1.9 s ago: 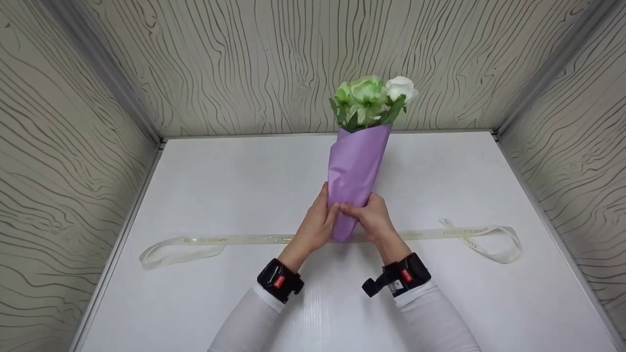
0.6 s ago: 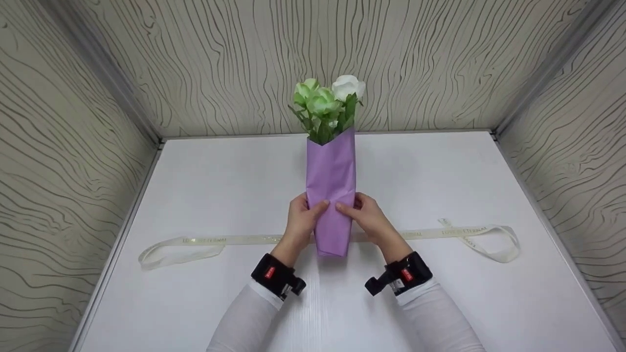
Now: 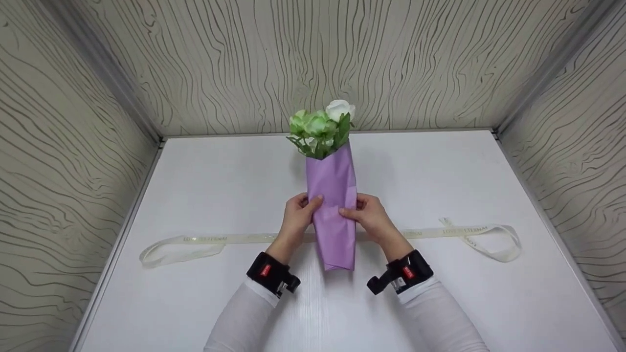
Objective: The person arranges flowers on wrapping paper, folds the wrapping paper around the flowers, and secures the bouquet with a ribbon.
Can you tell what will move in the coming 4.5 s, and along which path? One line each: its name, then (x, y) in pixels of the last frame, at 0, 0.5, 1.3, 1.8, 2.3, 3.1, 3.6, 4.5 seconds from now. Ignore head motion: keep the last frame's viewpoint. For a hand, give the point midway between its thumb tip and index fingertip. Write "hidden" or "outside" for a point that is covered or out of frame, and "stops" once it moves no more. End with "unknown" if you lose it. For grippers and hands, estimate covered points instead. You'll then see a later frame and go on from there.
flower bouquet wrapped in purple paper: (330, 183) (332, 202) (336, 207) (335, 207) (332, 200) stops
cream ribbon with gold lettering: (331, 237) (331, 237) (331, 237) (331, 237) (332, 228) stops
left hand: (330, 206) (328, 219) (330, 231) (335, 249) (335, 242) (333, 238) (333, 239) (257, 229)
right hand: (348, 214) (348, 231) (358, 228) (354, 248) (354, 240) (354, 240) (354, 240) (430, 227)

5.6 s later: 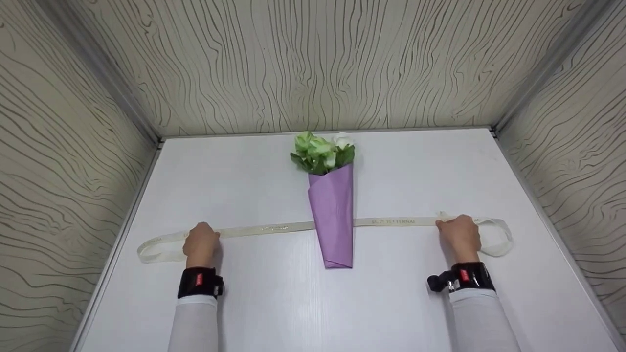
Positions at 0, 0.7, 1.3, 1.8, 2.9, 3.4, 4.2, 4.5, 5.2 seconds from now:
cream ribbon with gold lettering: (331, 224) (331, 224) (331, 223) (331, 224) (333, 219) (333, 209) (338, 197) stops
left hand: (221, 245) (234, 216) (239, 215) (241, 200) (282, 171) (324, 181) (346, 189) (342, 191) (338, 192)
right hand: (451, 234) (439, 215) (440, 209) (442, 196) (412, 157) (364, 168) (339, 176) (344, 179) (344, 188)

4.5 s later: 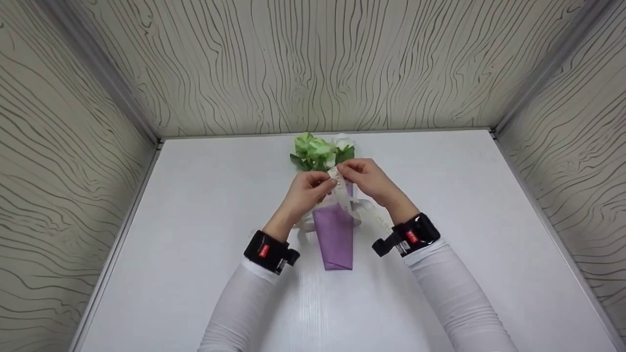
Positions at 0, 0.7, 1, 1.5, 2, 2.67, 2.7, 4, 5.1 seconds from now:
left hand: (342, 193) (339, 193) (335, 191) (329, 192) (329, 192) (323, 194) (324, 196) (324, 193) (269, 205)
right hand: (344, 181) (344, 189) (345, 190) (350, 187) (349, 186) (350, 186) (350, 186) (360, 188) (412, 193)

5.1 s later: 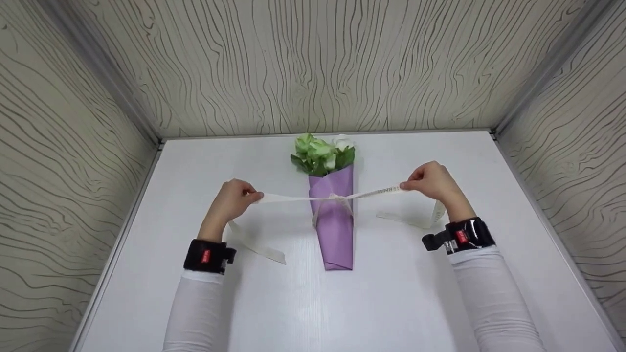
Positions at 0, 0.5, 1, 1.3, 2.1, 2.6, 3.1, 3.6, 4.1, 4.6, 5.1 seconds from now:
cream ribbon with gold lettering: (333, 198) (331, 212) (331, 216) (331, 218) (335, 220) (333, 218) (333, 218) (332, 218) (333, 218) (333, 211) (333, 211)
left hand: (269, 205) (247, 214) (237, 228) (232, 233) (222, 237) (217, 237) (224, 219) (274, 219) (282, 228) (277, 230) (283, 231)
right hand: (412, 194) (427, 207) (432, 218) (434, 223) (458, 221) (458, 219) (445, 210) (391, 214) (393, 218) (398, 218) (382, 214)

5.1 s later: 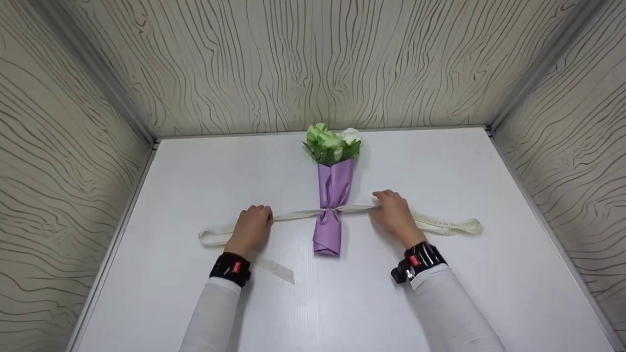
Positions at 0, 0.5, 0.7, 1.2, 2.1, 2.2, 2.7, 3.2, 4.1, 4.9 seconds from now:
left hand: (280, 229) (280, 227) (278, 227) (286, 233) (277, 231) (278, 226) (295, 203) (302, 201) (317, 208) (312, 200)
right hand: (379, 211) (332, 215) (333, 219) (336, 221) (403, 220) (403, 221) (403, 221) (404, 220) (421, 217) (447, 235)

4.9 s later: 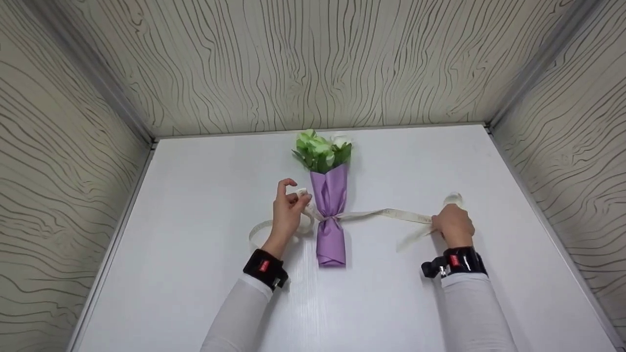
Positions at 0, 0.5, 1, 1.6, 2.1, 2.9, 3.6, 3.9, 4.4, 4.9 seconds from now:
left hand: (311, 198) (319, 199) (322, 202) (326, 211) (329, 218) (326, 209) (334, 208) (324, 206) (299, 198) (289, 207)
right hand: (446, 233) (444, 231) (436, 203) (387, 154) (329, 152) (327, 190) (334, 204) (341, 201) (349, 199) (349, 199)

